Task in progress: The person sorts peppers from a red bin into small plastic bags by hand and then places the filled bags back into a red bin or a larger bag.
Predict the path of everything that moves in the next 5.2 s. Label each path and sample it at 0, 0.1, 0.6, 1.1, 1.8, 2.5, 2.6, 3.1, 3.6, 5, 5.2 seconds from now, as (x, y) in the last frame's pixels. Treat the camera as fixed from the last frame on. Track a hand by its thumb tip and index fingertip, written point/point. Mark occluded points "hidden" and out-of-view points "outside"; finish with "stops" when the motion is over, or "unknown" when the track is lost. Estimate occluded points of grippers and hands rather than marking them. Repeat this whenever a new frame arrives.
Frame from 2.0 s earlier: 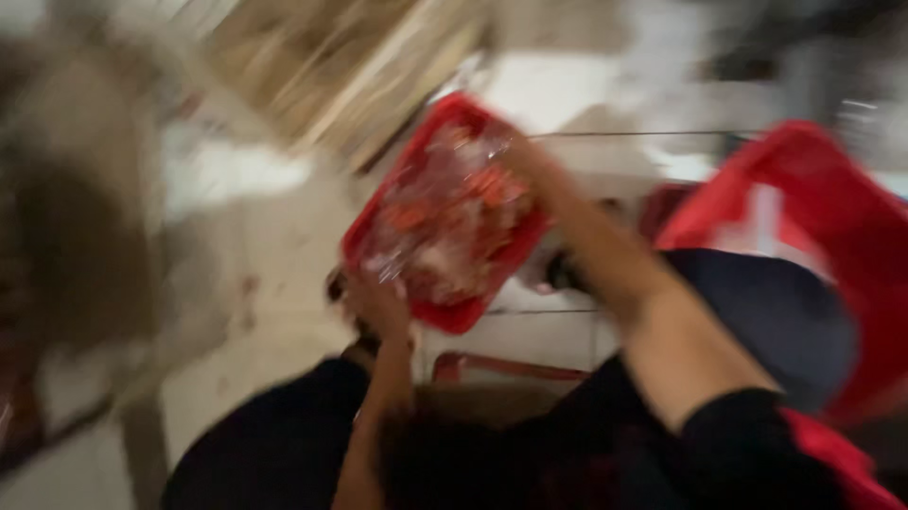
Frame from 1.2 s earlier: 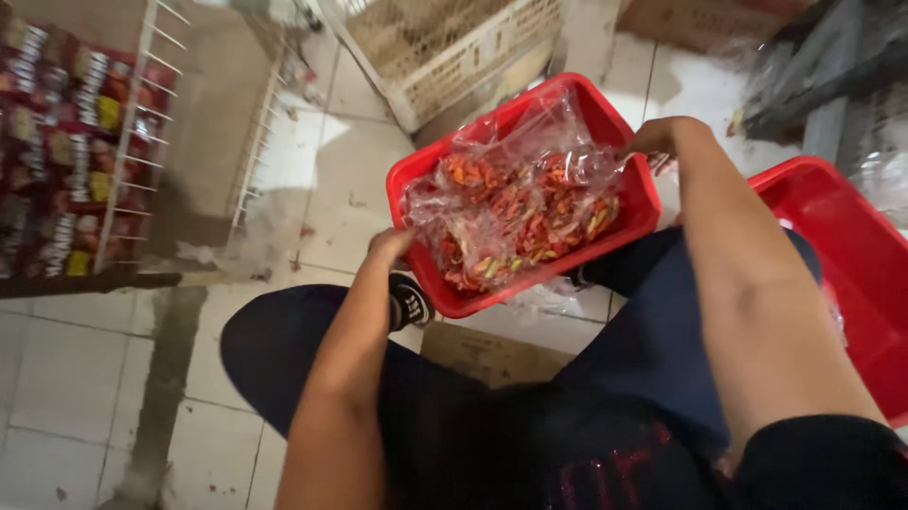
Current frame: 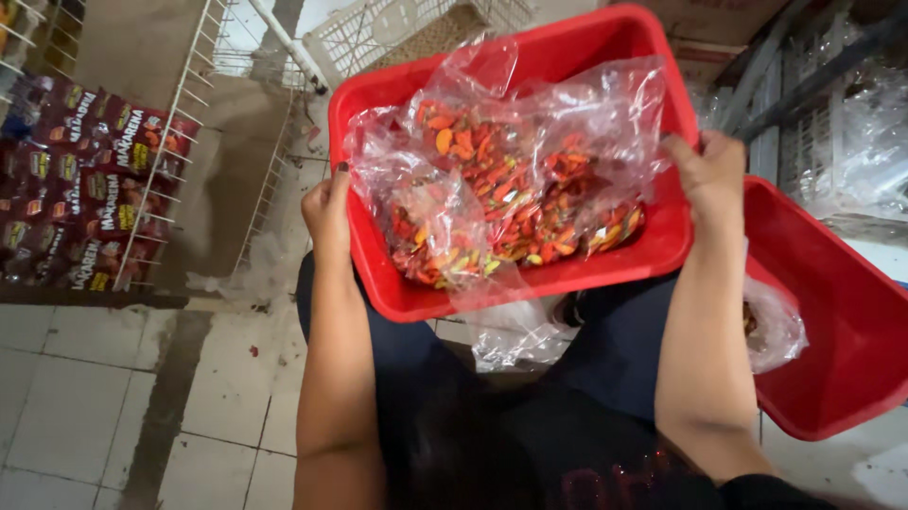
red plastic bin: (511, 166) (500, 177) (475, 206) (459, 234) (468, 246) (469, 230) stops
clear bag of red chili peppers: (461, 127) (461, 127) (461, 127) (461, 127) (461, 127) (404, 157) (391, 157) (340, 186) (270, 159) (289, 130) (295, 129)
left hand: (344, 172)/(347, 196) (339, 177)/(339, 204) (348, 214)/(341, 229) (373, 250)/(363, 265) (396, 268)/(389, 282) (414, 237)/(415, 229) (439, 233)/(434, 207) (454, 171)/(458, 152) (445, 173)/(435, 138) stops
right hand: (666, 144)/(671, 146) (651, 147)/(659, 151) (602, 162)/(623, 167) (561, 208)/(576, 206) (548, 239)/(571, 232) (483, 185)/(479, 185) (477, 172)/(472, 172) (477, 116)/(466, 79) (462, 186)/(464, 139) (483, 163)/(476, 142) (482, 161)/(475, 143)

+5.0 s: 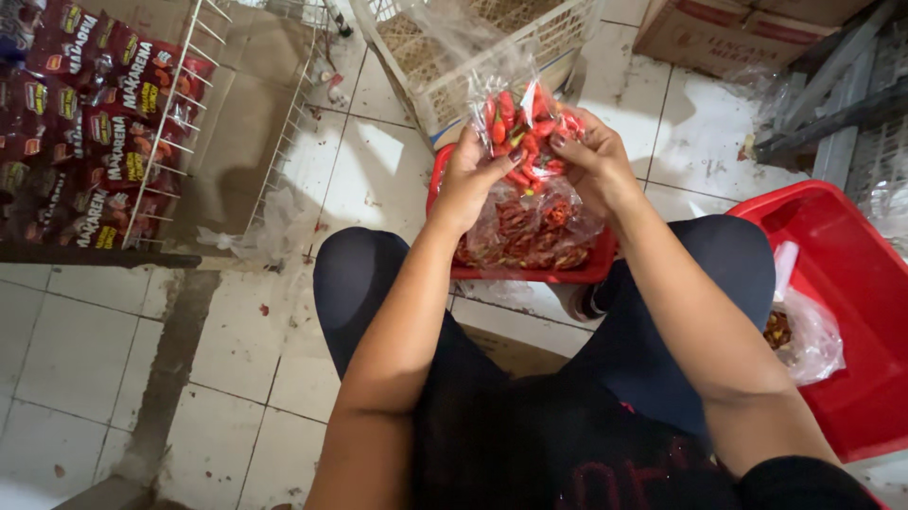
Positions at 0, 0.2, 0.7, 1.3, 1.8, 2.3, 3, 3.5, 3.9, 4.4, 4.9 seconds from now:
clear bag of red chili peppers: (522, 125) (526, 124) (524, 143) (496, 197) hidden hidden hidden hidden hidden hidden hidden
clear bag of red, orange and yellow chili peppers: hidden hidden hidden hidden (503, 239) (553, 220) (524, 170) (529, 171) (524, 181) (514, 187) (521, 170)
left hand: (516, 157)/(504, 110) (513, 156)/(505, 110) (513, 156)/(512, 126) (487, 163)/(481, 155) (504, 172)/(495, 159) (552, 216)/(551, 187) (514, 155)/(528, 158) (527, 177)/(529, 142) (505, 159)/(515, 137) (471, 141)/(489, 121) (523, 182)/(515, 148)
right hand: (555, 143)/(549, 118) (555, 141)/(547, 119) (535, 163)/(547, 110) (523, 218)/(521, 208) (509, 239)/(505, 227) (624, 108)/(616, 112) (535, 201)/(532, 167) (543, 198)/(533, 167) (538, 204)/(528, 182) (547, 226)/(522, 182) (548, 195)/(538, 172)

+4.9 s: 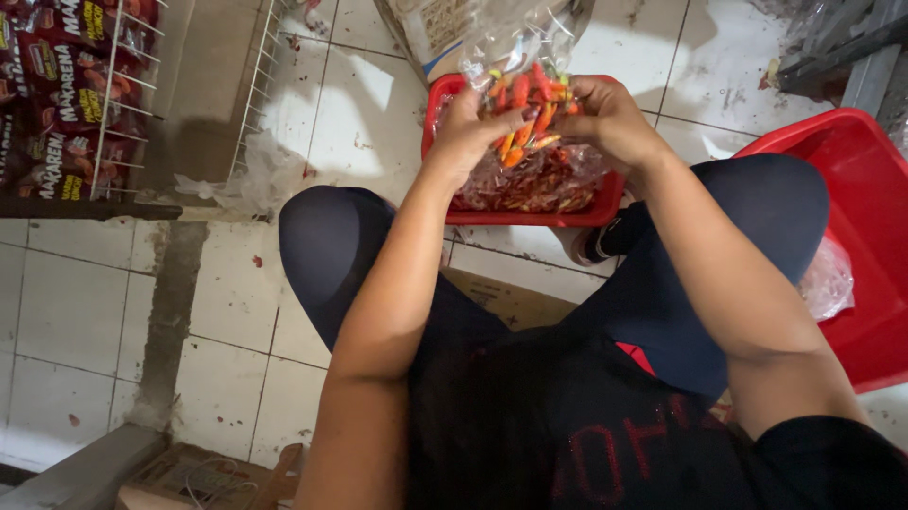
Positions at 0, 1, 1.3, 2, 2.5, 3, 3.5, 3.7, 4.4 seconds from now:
left hand: (527, 113)/(518, 73) (512, 108)/(496, 59) (513, 109)/(490, 59) (503, 51)/(529, 51) (506, 37)/(526, 33) (497, 42)/(521, 42) (495, 51)/(521, 49) (497, 54)/(528, 50) (469, 41)/(491, 20)
right hand: (554, 128)/(544, 101) (564, 106)/(557, 83) (563, 109)/(557, 86) (568, 111)/(560, 86) (580, 104)/(577, 86) (578, 91)/(569, 73) (577, 95)/(569, 75) (573, 98)/(569, 82) (560, 117)/(542, 97)

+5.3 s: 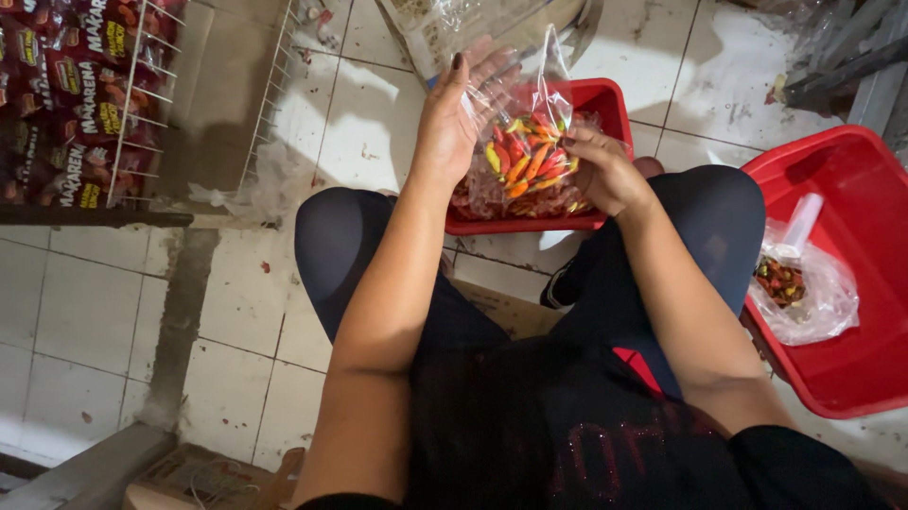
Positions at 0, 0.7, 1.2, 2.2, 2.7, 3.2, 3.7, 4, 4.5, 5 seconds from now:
clear bag of mixed chili peppers: hidden hidden hidden hidden hidden (507, 197) (520, 149) (528, 133) (527, 125) (531, 121)
left hand: (459, 62)/(487, 42) (457, 66)/(486, 46) (459, 68)/(487, 47) (525, 120)/(527, 112) (494, 93)/(511, 88) (500, 87)/(502, 81) (525, 90)/(512, 67) (548, 126)/(502, 54) (535, 132)/(505, 73) (543, 142)/(502, 89)
right hand: (570, 145)/(554, 134) (568, 142)/(555, 132) (566, 139)/(555, 130) (562, 146)/(559, 139) (603, 125)/(601, 113) (494, 214)/(488, 195) (546, 120)/(520, 114) (575, 114)/(541, 100) (630, 47)/(586, 59) (626, 47)/(582, 57)

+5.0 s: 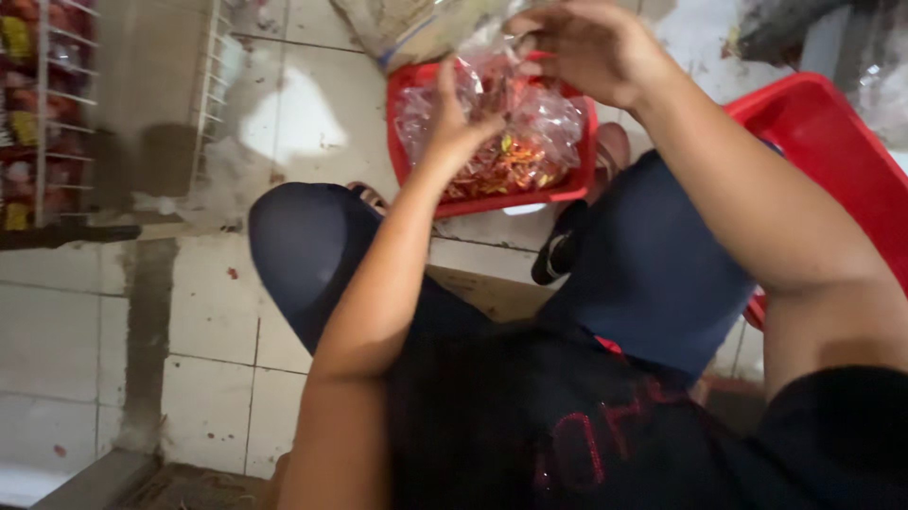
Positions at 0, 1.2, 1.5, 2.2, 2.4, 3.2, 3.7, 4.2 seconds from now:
left hand: (502, 114)/(453, 62) (452, 66)/(472, 61) (452, 67)/(473, 60) (491, 98)/(477, 60) (489, 100)/(481, 69) (485, 89)/(478, 66) (482, 86)/(481, 70) (489, 96)/(475, 67)
right hand: (574, 4)/(529, 20) (517, 113)/(495, 59) (507, 122)/(490, 89) (507, 100)/(491, 79) (513, 93)/(500, 75) (516, 90)/(506, 75) (516, 81)/(513, 68) (512, 86)/(516, 74)

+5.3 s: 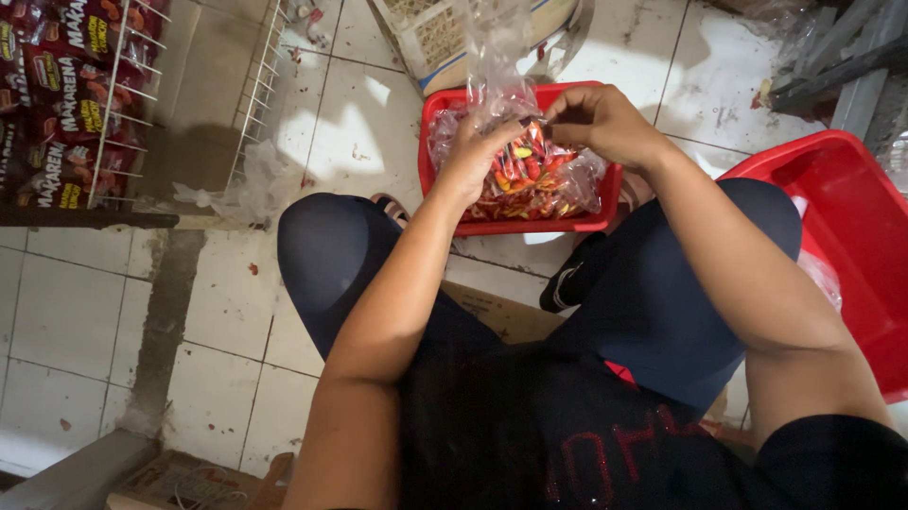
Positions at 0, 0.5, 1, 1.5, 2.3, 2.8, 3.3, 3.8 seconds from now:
right hand: (553, 135)/(546, 125) (554, 111)/(555, 107) (550, 122)/(547, 118) (547, 126)/(545, 120) (544, 121)/(544, 118) (556, 115)/(558, 57) (565, 109)/(564, 109) (542, 134)/(544, 127)

